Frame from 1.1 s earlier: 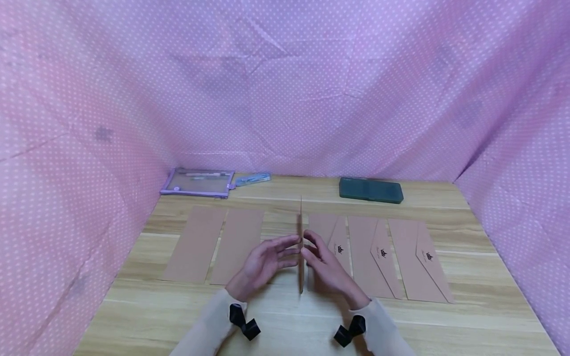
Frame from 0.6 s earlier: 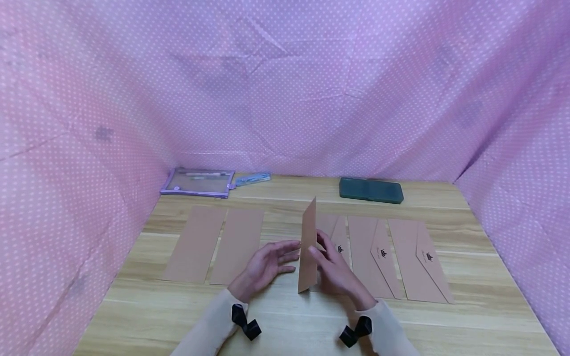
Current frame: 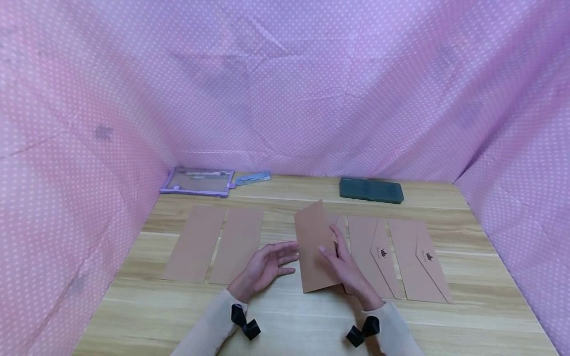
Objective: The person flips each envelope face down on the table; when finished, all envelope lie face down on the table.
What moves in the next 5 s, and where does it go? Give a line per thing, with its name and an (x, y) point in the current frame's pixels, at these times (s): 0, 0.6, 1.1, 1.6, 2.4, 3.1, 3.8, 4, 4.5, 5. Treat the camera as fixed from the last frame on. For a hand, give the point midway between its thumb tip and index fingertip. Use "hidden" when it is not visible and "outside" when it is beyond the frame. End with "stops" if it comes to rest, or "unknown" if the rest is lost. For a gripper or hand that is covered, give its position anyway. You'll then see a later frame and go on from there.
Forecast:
brown paper envelope: (317, 245) (319, 246) (314, 243) (309, 243) (293, 243) (283, 246) stops
left hand: (288, 247) (287, 249) (294, 256) (289, 257) (273, 258) (262, 259) (255, 255) (254, 255) (248, 253) (254, 246)
right hand: (324, 237) (324, 241) (323, 245) (319, 248) (308, 257) (297, 259) (294, 260) (293, 261) (298, 258) (316, 253)

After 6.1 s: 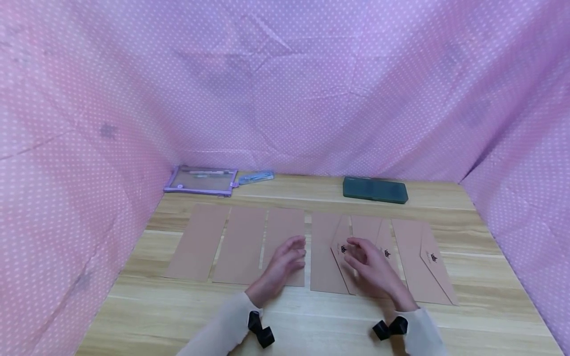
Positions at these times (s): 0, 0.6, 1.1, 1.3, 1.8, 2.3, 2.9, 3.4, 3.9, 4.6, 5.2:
brown paper envelope: (333, 251) (333, 251) (333, 251) (333, 251) (334, 251) (333, 250) (327, 247) (328, 247) (331, 248) (341, 248) (347, 250)
left hand: (302, 249) (308, 249) (306, 248) (304, 245) (301, 242) (308, 243) (307, 240) (311, 241) (316, 242) (322, 252) (320, 255)
right hand: (346, 251) (343, 263) (342, 266) (342, 266) (342, 266) (341, 263) (331, 262) (328, 253) (333, 249) (345, 246) (350, 251)

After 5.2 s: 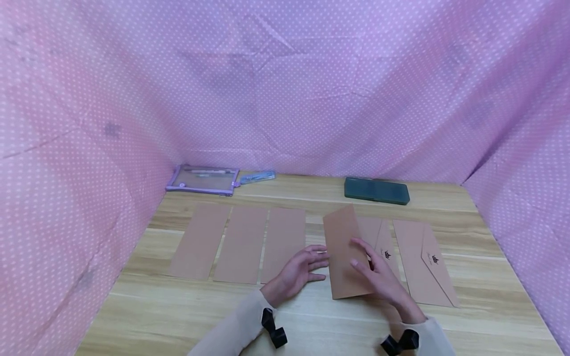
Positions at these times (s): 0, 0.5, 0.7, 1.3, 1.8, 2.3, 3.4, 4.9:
brown paper envelope: (348, 250) (348, 252) (348, 252) (345, 250) (337, 248) (331, 246) stops
left hand: (320, 255) (320, 256) (319, 258) (324, 263) (319, 261) (314, 259) (311, 258) (310, 261)
right hand: (351, 251) (356, 251) (356, 250) (355, 251) (352, 253) (346, 260) (342, 259) (344, 263)

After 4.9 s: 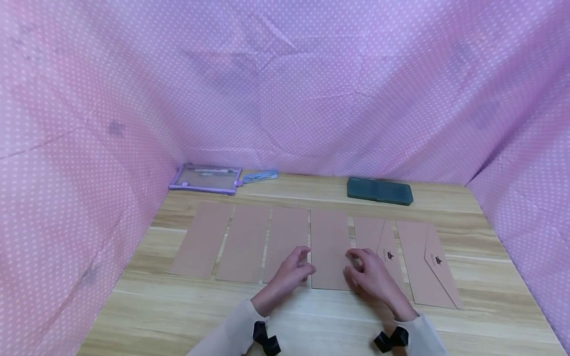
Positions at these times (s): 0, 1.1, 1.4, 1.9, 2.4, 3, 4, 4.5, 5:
left hand: (312, 262) (341, 259) (357, 256) (367, 255) (366, 253) (359, 248) (357, 242) (361, 242) (364, 243)
right hand: (347, 263) (393, 250) (396, 253) (396, 262) (395, 267) (395, 266) (385, 262) (380, 251) (380, 248)

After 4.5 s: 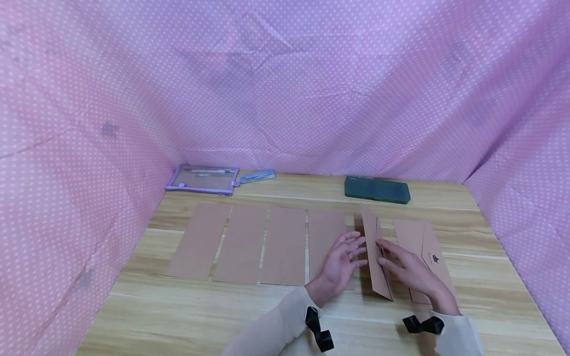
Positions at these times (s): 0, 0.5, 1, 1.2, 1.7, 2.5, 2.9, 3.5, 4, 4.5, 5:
brown paper envelope: (376, 252) (376, 252) (379, 252) (381, 251) (384, 250) (391, 251) (393, 253) (395, 253) (390, 253) (386, 250) (380, 247)
left hand: (358, 242) (361, 242) (367, 243) (370, 244) (374, 243) (371, 255) (369, 256) (370, 259) (371, 259) (374, 265) (369, 260)
right hand: (378, 250) (378, 248) (381, 245) (383, 245) (388, 241) (397, 239) (398, 244) (401, 243) (398, 243) (395, 243) (396, 250)

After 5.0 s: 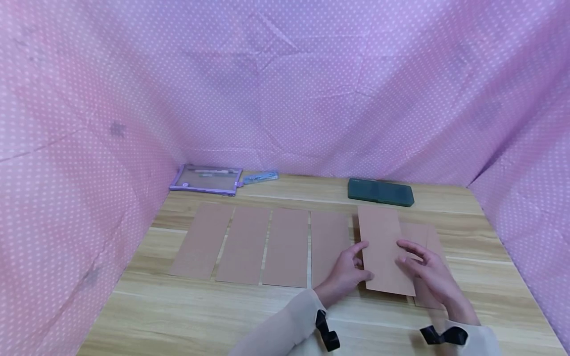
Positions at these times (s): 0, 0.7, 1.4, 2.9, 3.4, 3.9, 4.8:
left hand: (372, 262) (364, 257) (365, 257) (361, 255) (372, 252) (398, 260) (408, 261)
right hand: (400, 252) (393, 259) (393, 261) (399, 262) (418, 265) (443, 265) (444, 273)

